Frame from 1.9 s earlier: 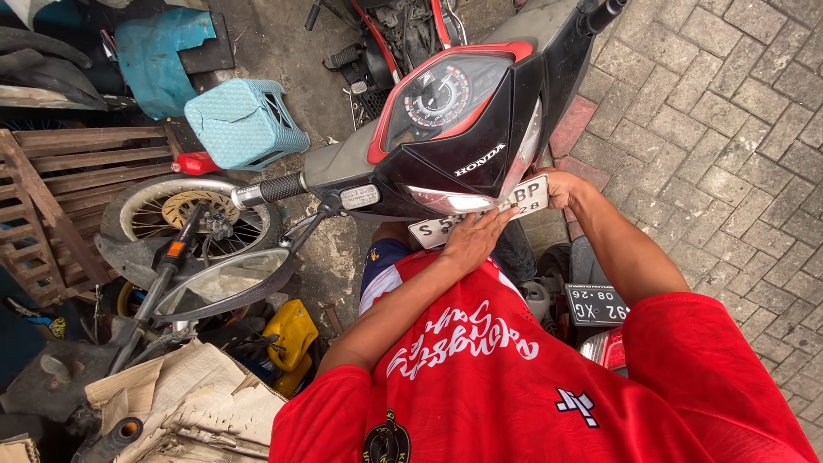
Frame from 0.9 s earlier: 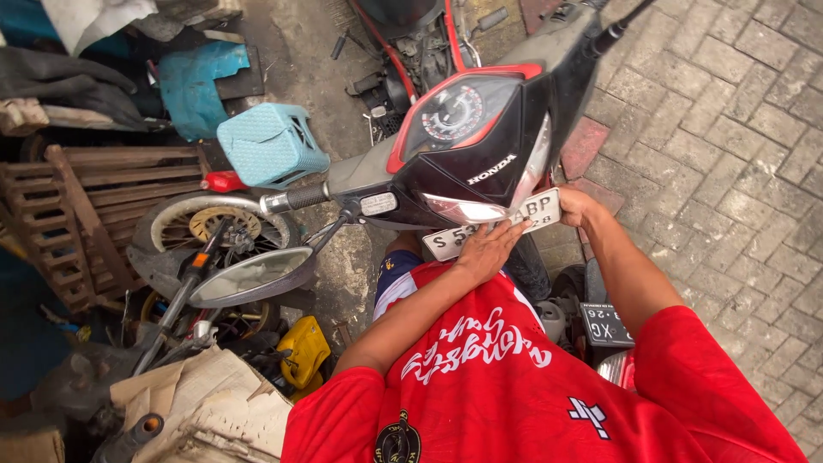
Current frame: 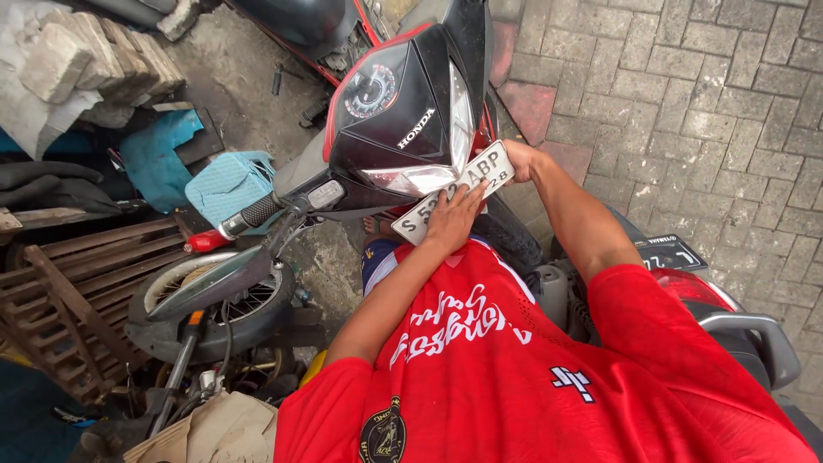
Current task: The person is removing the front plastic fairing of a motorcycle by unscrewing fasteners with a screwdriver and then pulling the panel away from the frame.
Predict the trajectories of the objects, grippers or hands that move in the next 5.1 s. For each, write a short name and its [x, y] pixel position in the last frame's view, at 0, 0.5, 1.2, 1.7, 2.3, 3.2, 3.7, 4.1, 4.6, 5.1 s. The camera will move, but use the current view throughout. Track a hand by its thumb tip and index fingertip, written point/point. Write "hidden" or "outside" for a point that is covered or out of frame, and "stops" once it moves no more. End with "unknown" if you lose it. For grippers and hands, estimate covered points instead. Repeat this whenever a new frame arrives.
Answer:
small metal wrench: hidden hidden hidden hidden hidden hidden [525, 166] [503, 179] [493, 184] [486, 192]
left hand: [463, 217]/[481, 194] [465, 219]/[481, 195] [471, 216]/[484, 191] [471, 214]/[484, 190] [470, 215]/[483, 192] [464, 223]/[481, 196] [458, 214]/[471, 192] [452, 222]/[467, 196] [447, 230]/[462, 199] [447, 231]/[463, 198]
right hand: [485, 151]/[482, 157] [482, 148]/[482, 159] [487, 150]/[487, 159] [490, 155]/[488, 161] [487, 151]/[485, 159] [487, 125]/[485, 137] [525, 175]/[526, 170] [506, 182]/[515, 181] [493, 187]/[495, 198] [487, 196]/[478, 206]

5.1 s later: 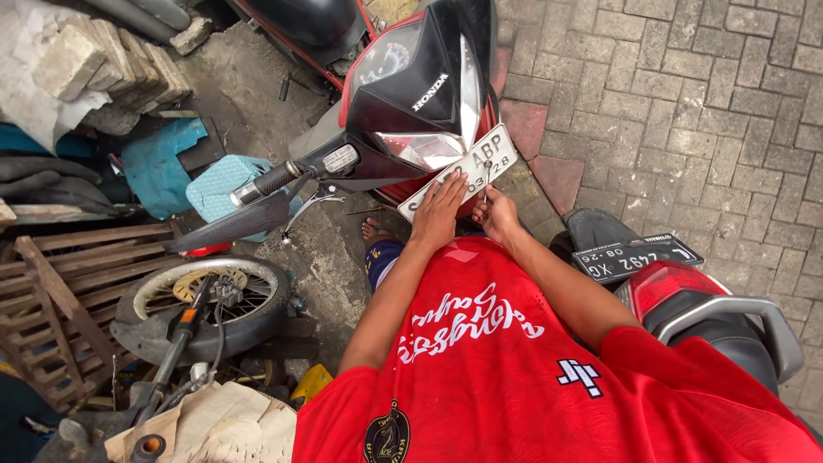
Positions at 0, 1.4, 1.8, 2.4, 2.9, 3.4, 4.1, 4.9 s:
left hand: [451, 216]/[467, 182] [449, 219]/[467, 183] [470, 191]/[478, 173] [506, 145]/[494, 142] [496, 158]/[481, 148] stops
right hand: [489, 186]/[480, 195] [491, 180]/[491, 198] [480, 185]/[472, 184] [479, 186]/[469, 192] [479, 187]/[468, 193] [454, 192]/[448, 201] [465, 183]/[476, 174] [463, 182]/[466, 185]

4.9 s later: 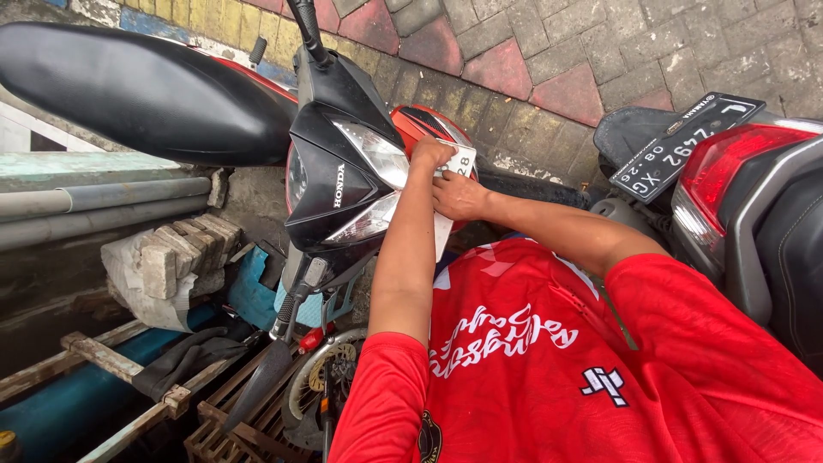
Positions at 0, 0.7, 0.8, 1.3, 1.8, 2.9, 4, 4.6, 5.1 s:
small metal wrench: hidden [464, 196] [476, 193] [466, 163] [462, 153] [442, 184] [458, 165] hidden hidden
right hand: [431, 200]/[436, 199] [466, 196]/[462, 193] [478, 182]/[484, 183] [480, 149]/[481, 143] [467, 138]/[469, 133] [421, 205]/[417, 199] [464, 159]/[478, 156] [440, 206]/[437, 212] [432, 215]/[428, 210]

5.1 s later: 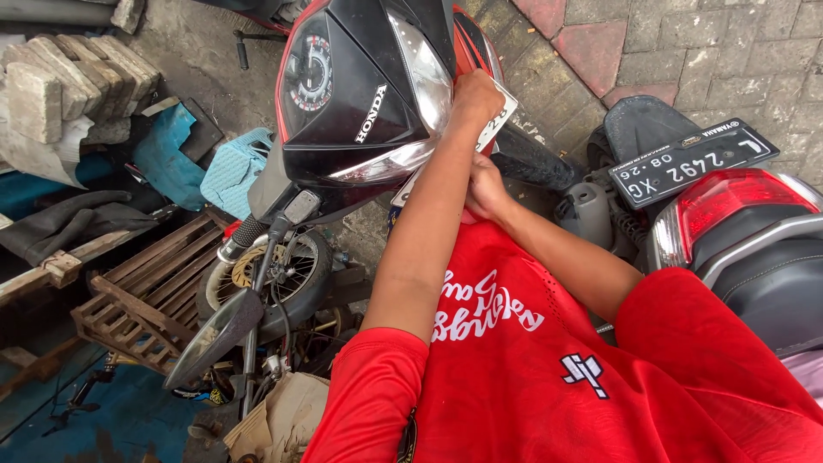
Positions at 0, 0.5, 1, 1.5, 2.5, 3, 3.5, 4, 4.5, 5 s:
small metal wrench: hidden [500, 122] [496, 126] [495, 133] [494, 147] [505, 93] [485, 143] [490, 137] [494, 131] [499, 124]
right hand: [452, 165]/[450, 159] [506, 121]/[520, 120] [498, 128]/[511, 130] [456, 163]/[463, 160] [498, 147]/[509, 152] [496, 118]/[512, 107] [485, 137]/[489, 157] [466, 150]/[461, 150] [461, 155]/[459, 145] [501, 128]/[517, 128]

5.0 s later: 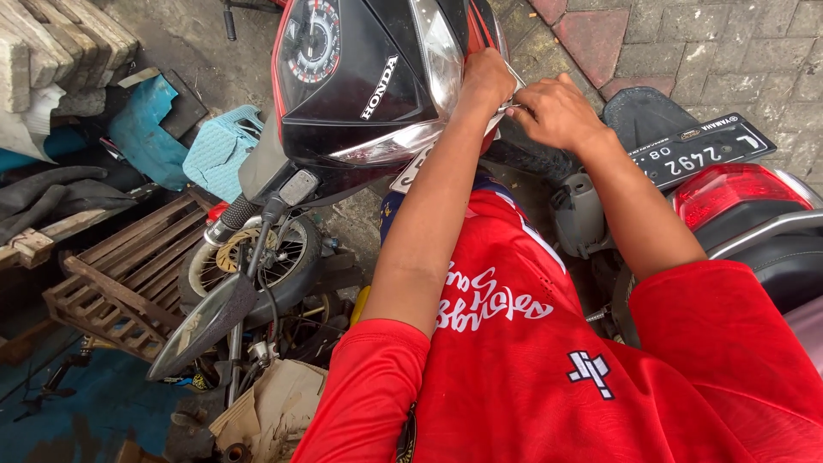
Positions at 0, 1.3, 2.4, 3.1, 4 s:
right hand: [509, 112]/[525, 113] [478, 132]/[470, 127] [503, 106]/[514, 101] [495, 117]/[501, 128] [474, 118]/[464, 125]

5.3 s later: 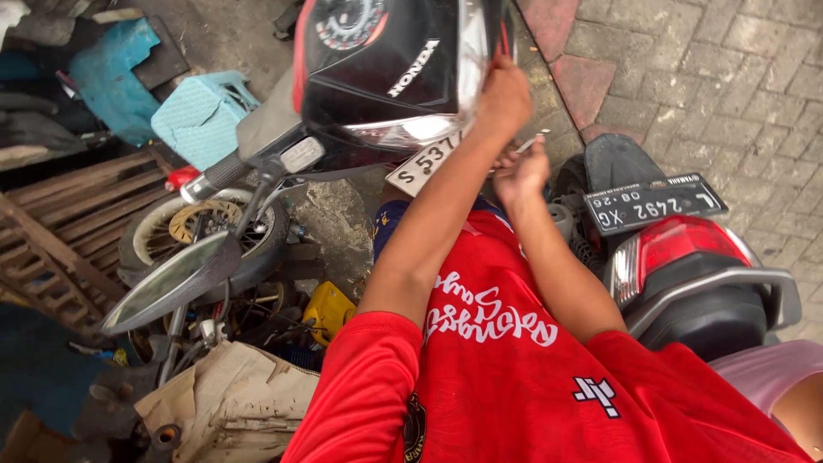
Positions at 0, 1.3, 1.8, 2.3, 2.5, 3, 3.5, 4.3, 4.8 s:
small metal wrench: [530, 141] [466, 203] [436, 213] hidden hidden hidden hidden [372, 212] [246, 105]
left hand: [514, 90]/[499, 63] [143, 162]/[137, 145] [183, 153]/[184, 151] [187, 157]/[202, 164] [178, 175]/[210, 173] [190, 167]/[218, 166] [180, 163]/[215, 169] outside outside
right hand: [540, 137]/[520, 145] [454, 209]/[456, 219] [426, 231]/[436, 237] [440, 206]/[450, 211] [426, 211]/[436, 213] [344, 251]/[363, 254] [358, 222]/[371, 229] [361, 210]/[361, 212] [232, 107]/[232, 111]

